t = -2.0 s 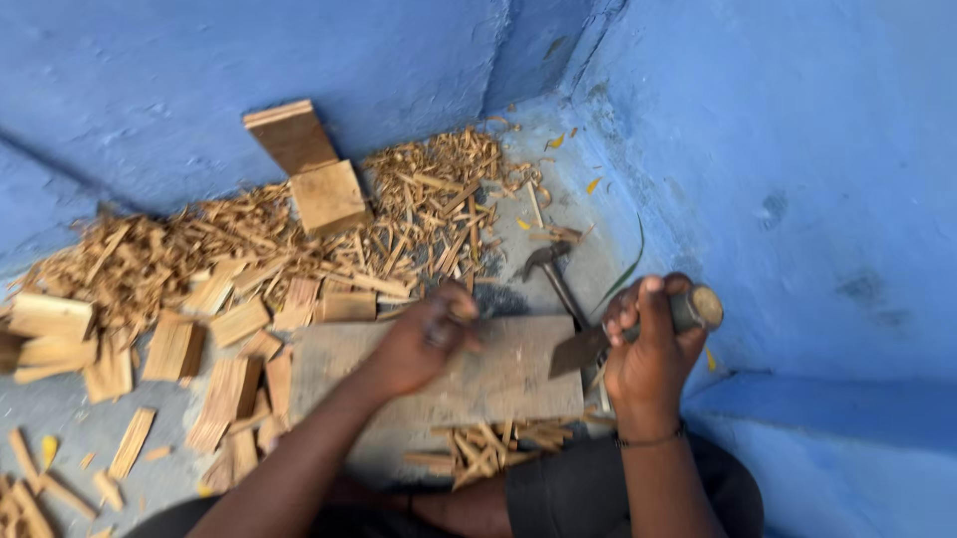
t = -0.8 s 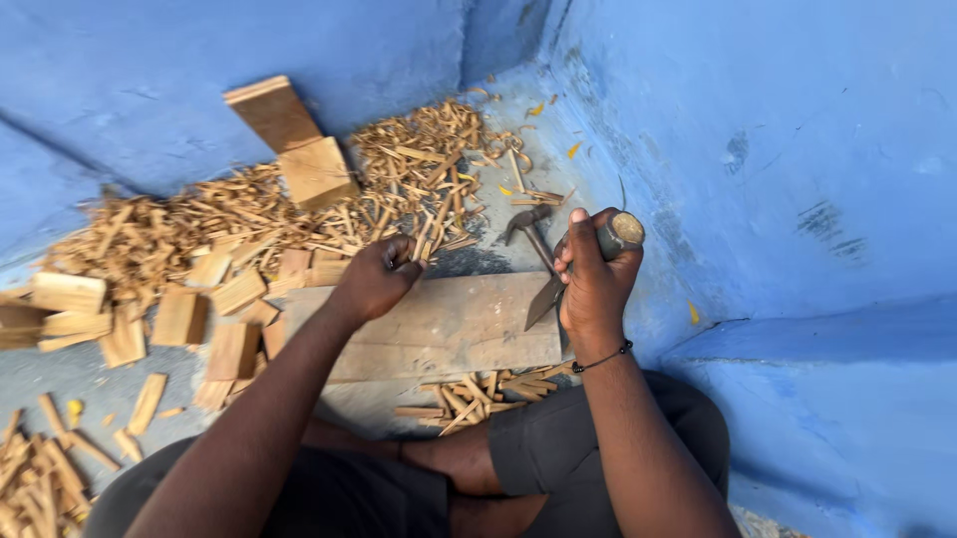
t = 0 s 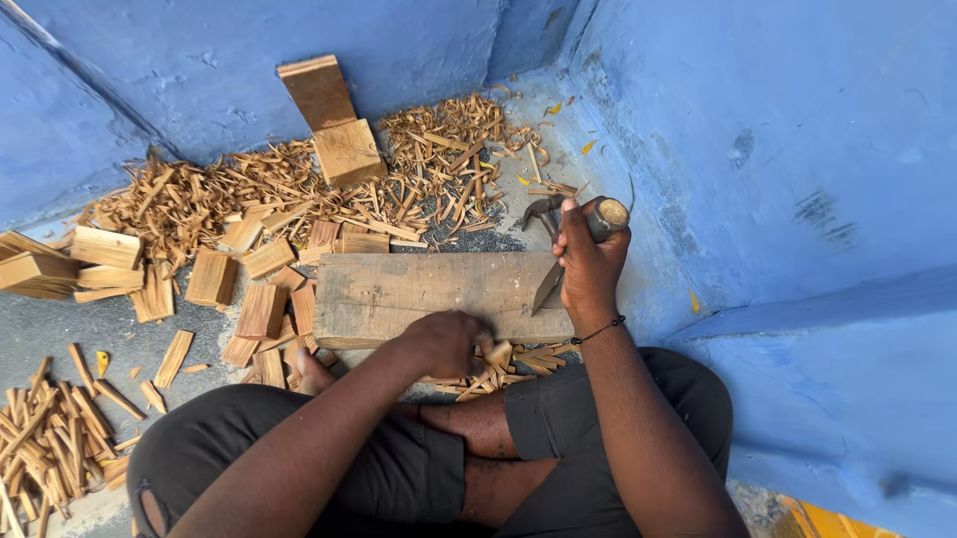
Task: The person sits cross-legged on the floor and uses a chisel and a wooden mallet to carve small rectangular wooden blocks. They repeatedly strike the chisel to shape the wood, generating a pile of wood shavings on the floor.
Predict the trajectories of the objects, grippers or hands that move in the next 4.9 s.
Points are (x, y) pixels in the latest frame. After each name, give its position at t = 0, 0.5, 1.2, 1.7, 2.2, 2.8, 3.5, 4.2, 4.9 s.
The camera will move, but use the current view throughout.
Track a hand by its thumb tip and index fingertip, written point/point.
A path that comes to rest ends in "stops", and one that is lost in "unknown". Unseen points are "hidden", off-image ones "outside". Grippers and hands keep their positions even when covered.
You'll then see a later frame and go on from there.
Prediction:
wide-bladed chisel with a round handle: (579, 251) (568, 247) (558, 251) (551, 252) (556, 251) (550, 268) (527, 271) (544, 263) (540, 259)
small thin wooden peg: (495, 356) (489, 300) (476, 292) (473, 294) (493, 293) (500, 295) (490, 297) (496, 291) (495, 288)
left hand: (483, 375)/(485, 353) (483, 311)/(505, 302) (470, 271)/(474, 274) (468, 282)/(476, 267) (494, 289)/(493, 277) (498, 302)/(495, 294) (498, 304)/(494, 288) (495, 304)/(492, 291) (493, 297)/(486, 290)
right hand: (568, 204)/(575, 221) (550, 207)/(561, 225) (534, 215)/(545, 233) (522, 222)/(533, 237) (525, 223)/(541, 238) (524, 241)/(538, 255) (494, 244)/(507, 263) (524, 229)/(530, 252) (515, 228)/(524, 249)

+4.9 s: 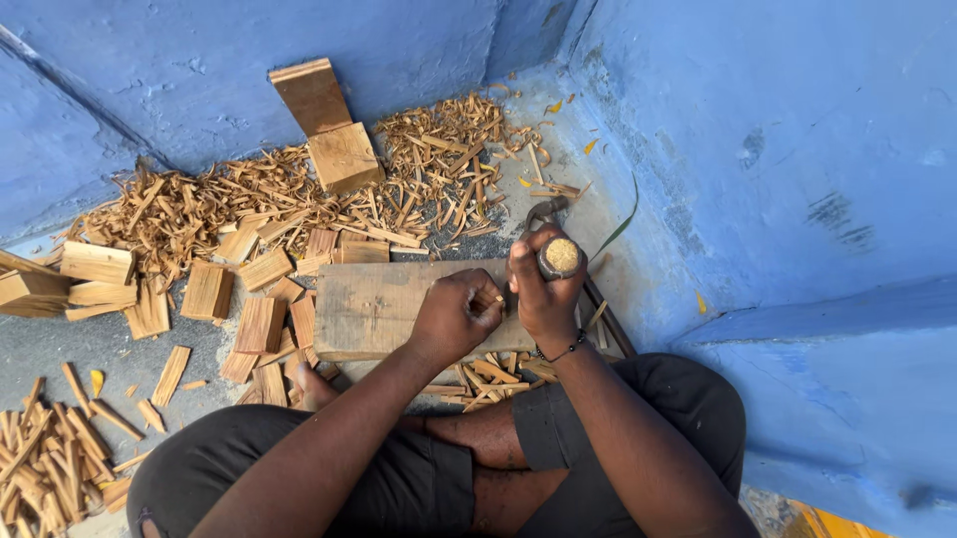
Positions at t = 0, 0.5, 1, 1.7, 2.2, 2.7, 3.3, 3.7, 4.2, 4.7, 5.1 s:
wide-bladed chisel with a round handle: (543, 273) (545, 273) (556, 274) (567, 264) (561, 269) (562, 265) (557, 281) (550, 288) (564, 294) (560, 280) (558, 284)
small thin wooden peg: (496, 300) (489, 306) (489, 323) (498, 307) (503, 309) (505, 310) (512, 313) (511, 317) (506, 310) stops
left hand: (495, 310)/(487, 303) (475, 289)/(472, 283) (479, 323)/(493, 308) (491, 316)/(496, 301) (499, 320)/(504, 301) (505, 323)/(506, 301) (504, 322)/(511, 304) (508, 325)/(512, 310) (507, 322)/(504, 304) (497, 316)/(503, 301) (496, 315)/(502, 306)
right hand: (518, 243)/(526, 263) (532, 236)/(539, 253) (541, 231)/(548, 255) (557, 223)/(564, 247) (551, 227)/(560, 251) (547, 225)/(557, 245) (521, 245)/(536, 261) (524, 255)/(540, 266) (536, 268)/(554, 284) (532, 253)/(545, 261) (531, 249)/(546, 267)

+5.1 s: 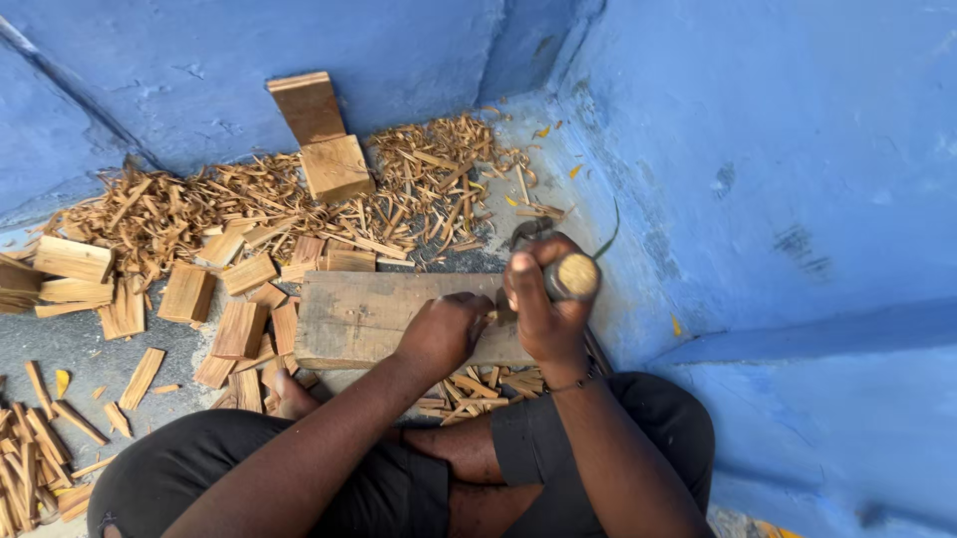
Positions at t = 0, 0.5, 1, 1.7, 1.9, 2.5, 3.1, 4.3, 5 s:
wide-bladed chisel with a round handle: (544, 290) (550, 297) (531, 281) (538, 283) (548, 282) (571, 269) (531, 262) (486, 285) (496, 290)
small thin wooden peg: (490, 315) (491, 310) (484, 310) (490, 308) (490, 311) (480, 312) (433, 312) (449, 319) (467, 326)
left hand: (482, 320)/(488, 311) (478, 315)/(487, 306) (477, 315)/(487, 300) (486, 328)/(481, 303) (485, 327)/(482, 315) (455, 336)/(456, 315) (406, 315)/(410, 306) (467, 302)/(459, 297) (472, 306)/(467, 303)
right hand: (519, 255)/(533, 273) (529, 277)/(540, 290) (502, 250)/(517, 266) (518, 248)/(531, 264) (545, 243)/(552, 263) (618, 211)/(612, 239) (549, 225)/(563, 221) (480, 270)/(510, 259) (510, 245)/(507, 261)

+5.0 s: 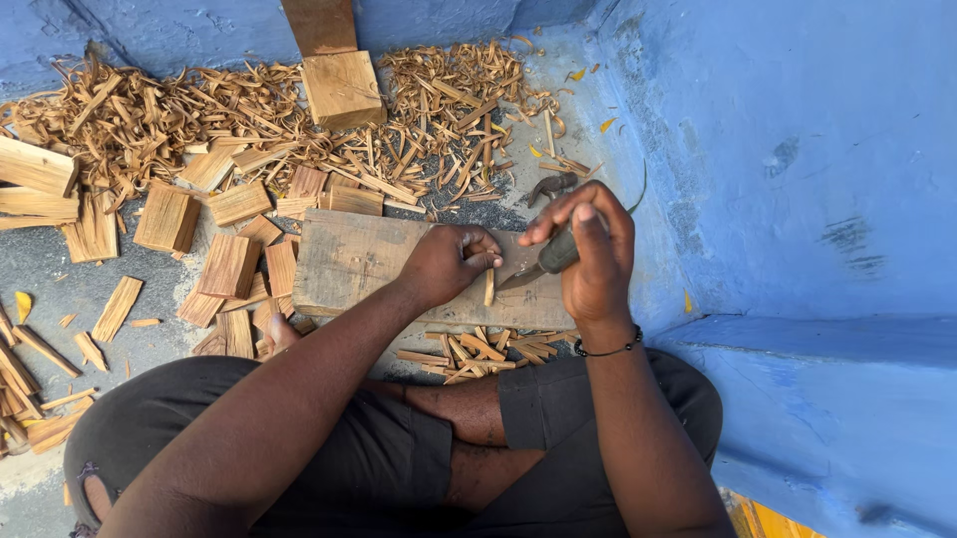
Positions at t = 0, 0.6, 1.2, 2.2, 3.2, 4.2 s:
wide-bladed chisel with a round handle: (553, 256) (561, 260) (611, 292) (546, 276) (555, 276) (547, 281)
small thin wooden peg: (489, 284) (497, 278) (487, 273) (490, 271) (489, 264) (486, 262)
left hand: (497, 263)/(491, 260) (510, 275)/(505, 266) (493, 251)/(479, 253) (496, 252)/(498, 254) (499, 245)/(489, 256) (495, 242)/(487, 253)
right hand: (583, 209)/(566, 224) (580, 221)/(561, 237) (685, 301)/(646, 301) (566, 241)/(548, 260) (591, 251)/(565, 261) (583, 272)/(556, 274)

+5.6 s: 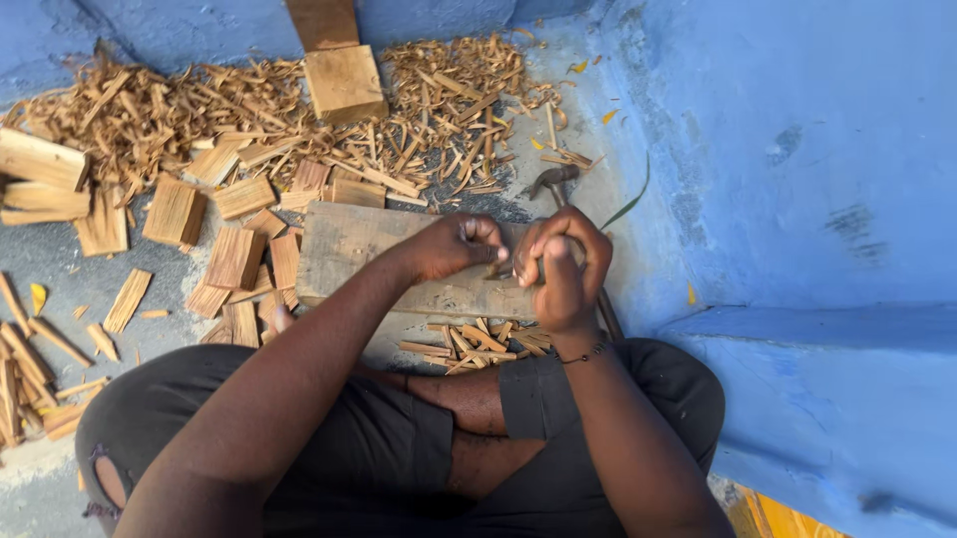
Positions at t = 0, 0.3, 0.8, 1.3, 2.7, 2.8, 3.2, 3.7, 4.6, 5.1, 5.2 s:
wide-bladed chisel with a round handle: (538, 265) (583, 277) (583, 272) (596, 280) (570, 271) (587, 270) (564, 271) (581, 268) (595, 290) (589, 282) (576, 278)
left hand: (504, 255)/(494, 260) (504, 248)/(494, 256) (499, 239)/(494, 248) (494, 235)/(484, 247) (502, 245)/(496, 253) (496, 238)/(491, 244) (498, 240)/(491, 247) (499, 239)/(492, 244) (515, 252)/(502, 260) (494, 237)/(492, 246) (497, 237)/(487, 250)
right hand: (556, 238)/(542, 251) (646, 298)/(608, 288) (638, 291)/(601, 285) (655, 297)/(611, 294) (619, 275)/(586, 274) (660, 301)/(613, 289) (609, 275)/(578, 269) (647, 290)/(604, 281) (655, 303)/(614, 298) (636, 306)/(594, 292) (605, 283)/(571, 275)

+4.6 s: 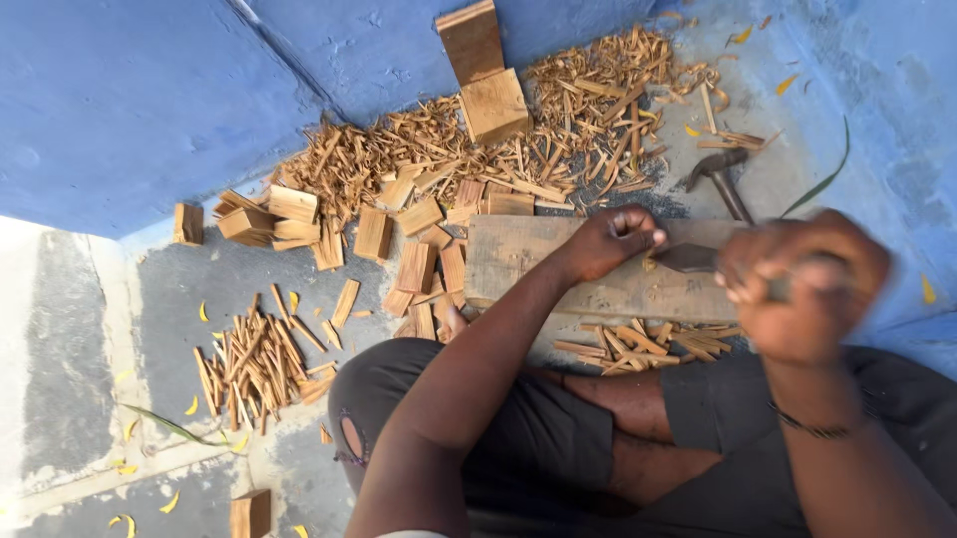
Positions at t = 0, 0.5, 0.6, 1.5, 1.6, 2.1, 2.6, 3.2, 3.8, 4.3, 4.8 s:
wide-bladed chisel with a round handle: (748, 269) (736, 259) (719, 256) (714, 248) (721, 245) (714, 246) (732, 246) (703, 236) (724, 255) (695, 234) (673, 243)
small thin wooden peg: (649, 260) (630, 243) (633, 240) (639, 239) (634, 241) (636, 244) (638, 244) (638, 241) (626, 243) (630, 235) (630, 244)
left hand: (660, 237)/(646, 247) (634, 223)/(633, 233) (638, 223)/(628, 237) (643, 219)/(636, 233) (636, 214)/(630, 229) (641, 227)/(629, 239) (641, 225)/(625, 238) (646, 221)/(625, 232) (634, 224)/(619, 230) stops
right hand: (830, 279)/(777, 277) (799, 282)/(747, 271) (754, 258)/(716, 254) (783, 256)/(733, 254) (773, 232)/(726, 239) (759, 239)/(719, 243) (778, 246)/(735, 246) (733, 218)/(700, 223) (761, 258)/(727, 255) (763, 227)/(720, 229) (704, 218)/(674, 226)

